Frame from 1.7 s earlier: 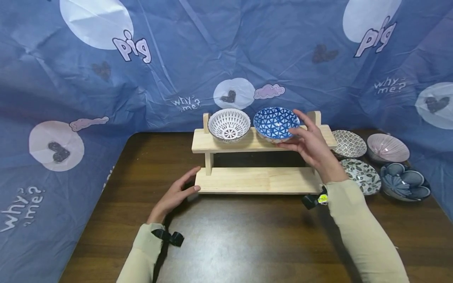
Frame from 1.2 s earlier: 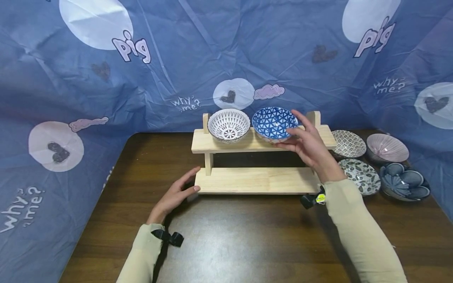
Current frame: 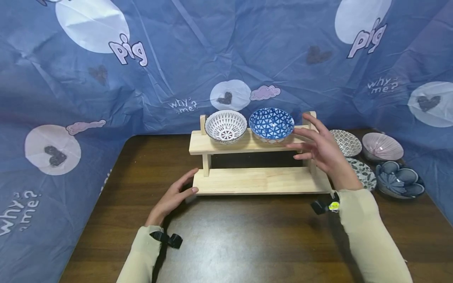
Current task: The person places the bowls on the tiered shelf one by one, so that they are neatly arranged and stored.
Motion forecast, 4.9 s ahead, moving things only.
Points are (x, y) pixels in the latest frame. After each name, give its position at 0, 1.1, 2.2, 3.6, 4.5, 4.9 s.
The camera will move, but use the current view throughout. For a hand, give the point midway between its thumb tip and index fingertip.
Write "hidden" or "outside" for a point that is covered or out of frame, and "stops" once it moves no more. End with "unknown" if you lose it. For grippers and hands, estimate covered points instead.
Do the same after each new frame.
right hand: (296, 121) (354, 142) (419, 171) unknown

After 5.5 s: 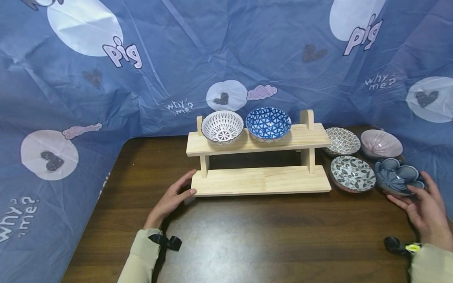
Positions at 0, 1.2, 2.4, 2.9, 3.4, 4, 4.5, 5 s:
dark blue petal-pattern bowl: (399, 178) (408, 174) (408, 157) (400, 147) (381, 136) (355, 129) (335, 127) (324, 127)
right hand: (402, 175) (415, 175) (417, 157) (408, 146) (389, 134) (362, 126) (343, 124) (331, 124)

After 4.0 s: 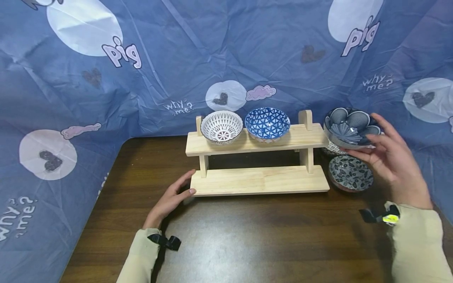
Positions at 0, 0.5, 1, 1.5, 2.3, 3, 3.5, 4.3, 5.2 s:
dark blue petal-pattern bowl: (352, 129) (334, 127) (322, 127) (318, 128) stops
right hand: (360, 126) (341, 124) (329, 124) (326, 123) (325, 120) (330, 122) (354, 128) (396, 157) (377, 179)

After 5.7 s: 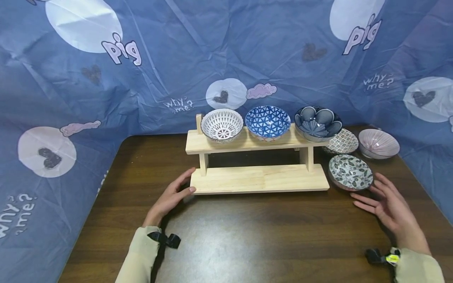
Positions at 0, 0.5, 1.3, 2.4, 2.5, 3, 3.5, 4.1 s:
green leaf-pattern bowl: (350, 172) (351, 172) (351, 172) (357, 170) (357, 169) (352, 168) (339, 168) (316, 170)
right hand: (367, 176) (359, 171) (357, 169) (364, 169) (364, 169) (360, 166) (348, 166) (325, 165)

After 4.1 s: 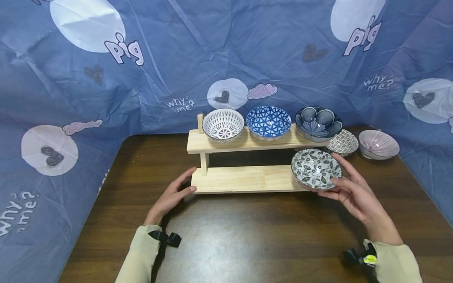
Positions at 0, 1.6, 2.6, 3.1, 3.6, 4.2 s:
green leaf-pattern bowl: (316, 169) (256, 173) (236, 172) (229, 172) stops
right hand: (325, 165) (266, 166) (247, 166) (241, 166) stops

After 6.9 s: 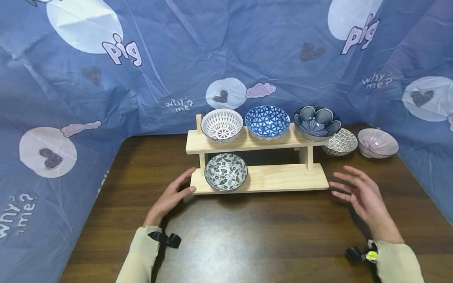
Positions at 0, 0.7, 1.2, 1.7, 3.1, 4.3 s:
right hand: (338, 169) (371, 166) (374, 160) (372, 153) (375, 146) (381, 150)

